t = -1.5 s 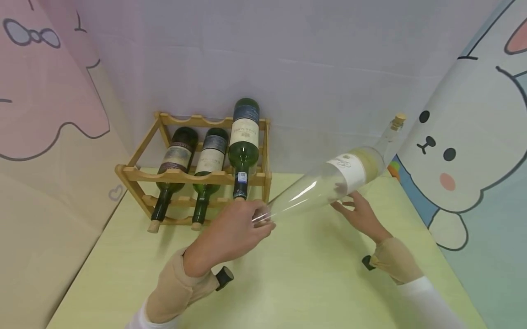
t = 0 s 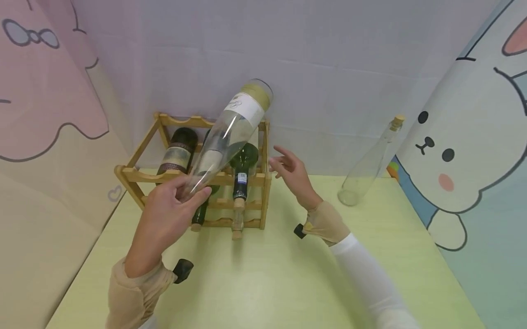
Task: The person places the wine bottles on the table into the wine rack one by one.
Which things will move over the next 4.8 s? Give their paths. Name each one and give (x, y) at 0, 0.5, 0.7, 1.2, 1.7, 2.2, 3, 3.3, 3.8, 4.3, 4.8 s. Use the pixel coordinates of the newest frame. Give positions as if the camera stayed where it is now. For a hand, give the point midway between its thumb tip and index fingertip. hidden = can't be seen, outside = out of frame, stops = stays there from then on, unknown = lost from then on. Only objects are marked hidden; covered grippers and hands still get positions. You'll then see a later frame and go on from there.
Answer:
clear wine bottle with white and gold label: (226, 136) (206, 144) (203, 147) (201, 152) (201, 152) (202, 148) (202, 143) stops
left hand: (207, 189) (191, 199) (190, 199) (189, 202) (193, 204) (194, 204) (197, 188) stops

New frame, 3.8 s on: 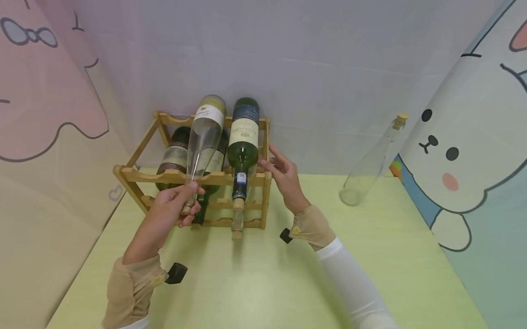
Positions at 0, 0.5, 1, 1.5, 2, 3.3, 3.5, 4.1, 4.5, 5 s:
clear unlabeled corked bottle: (369, 166) (369, 166) (369, 166) (369, 166) (369, 166) (369, 166) (369, 166) (370, 172) (379, 187) (367, 201)
left hand: (199, 189) (200, 189) (198, 188) (180, 184) (196, 177) (310, 230) (312, 229) (311, 232) (306, 238) (314, 245)
right hand: (266, 153) (265, 152) (269, 154) (291, 177) (341, 198) (360, 184) (358, 183) (352, 189) (362, 207) (370, 223)

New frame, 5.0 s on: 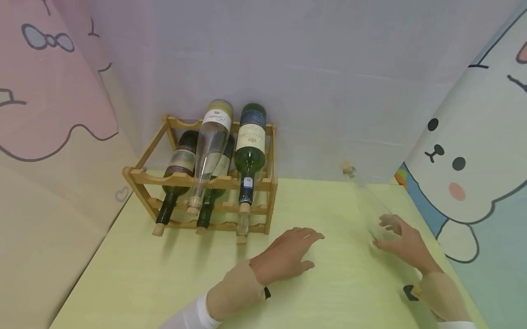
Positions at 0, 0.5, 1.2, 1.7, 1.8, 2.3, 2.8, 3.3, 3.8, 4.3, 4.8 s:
clear unlabeled corked bottle: (373, 208) (362, 229) (358, 243) (360, 247) (359, 247) (354, 247) (357, 244) (355, 234) (343, 215) (324, 187) (293, 170)
left hand: (319, 251) (332, 255) (315, 252) (316, 278) (314, 280) (307, 275) (305, 272) (299, 266) (292, 257) (275, 238) (248, 227)
right hand: (374, 230) (380, 238) (386, 237) (388, 235) (388, 234) (376, 236) (385, 230) (394, 228) (380, 220) (365, 210) (355, 188)

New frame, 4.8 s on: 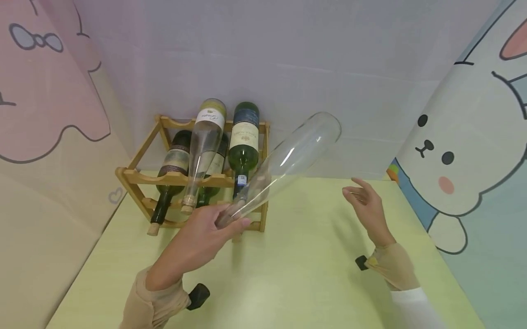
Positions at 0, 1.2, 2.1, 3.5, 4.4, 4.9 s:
clear unlabeled corked bottle: (284, 165) (192, 142) (155, 157) (156, 153) (160, 145) (161, 143)
left hand: (243, 224) (168, 211) (139, 223) (143, 211) (150, 193) (152, 190)
right hand: (348, 184) (269, 158) stops

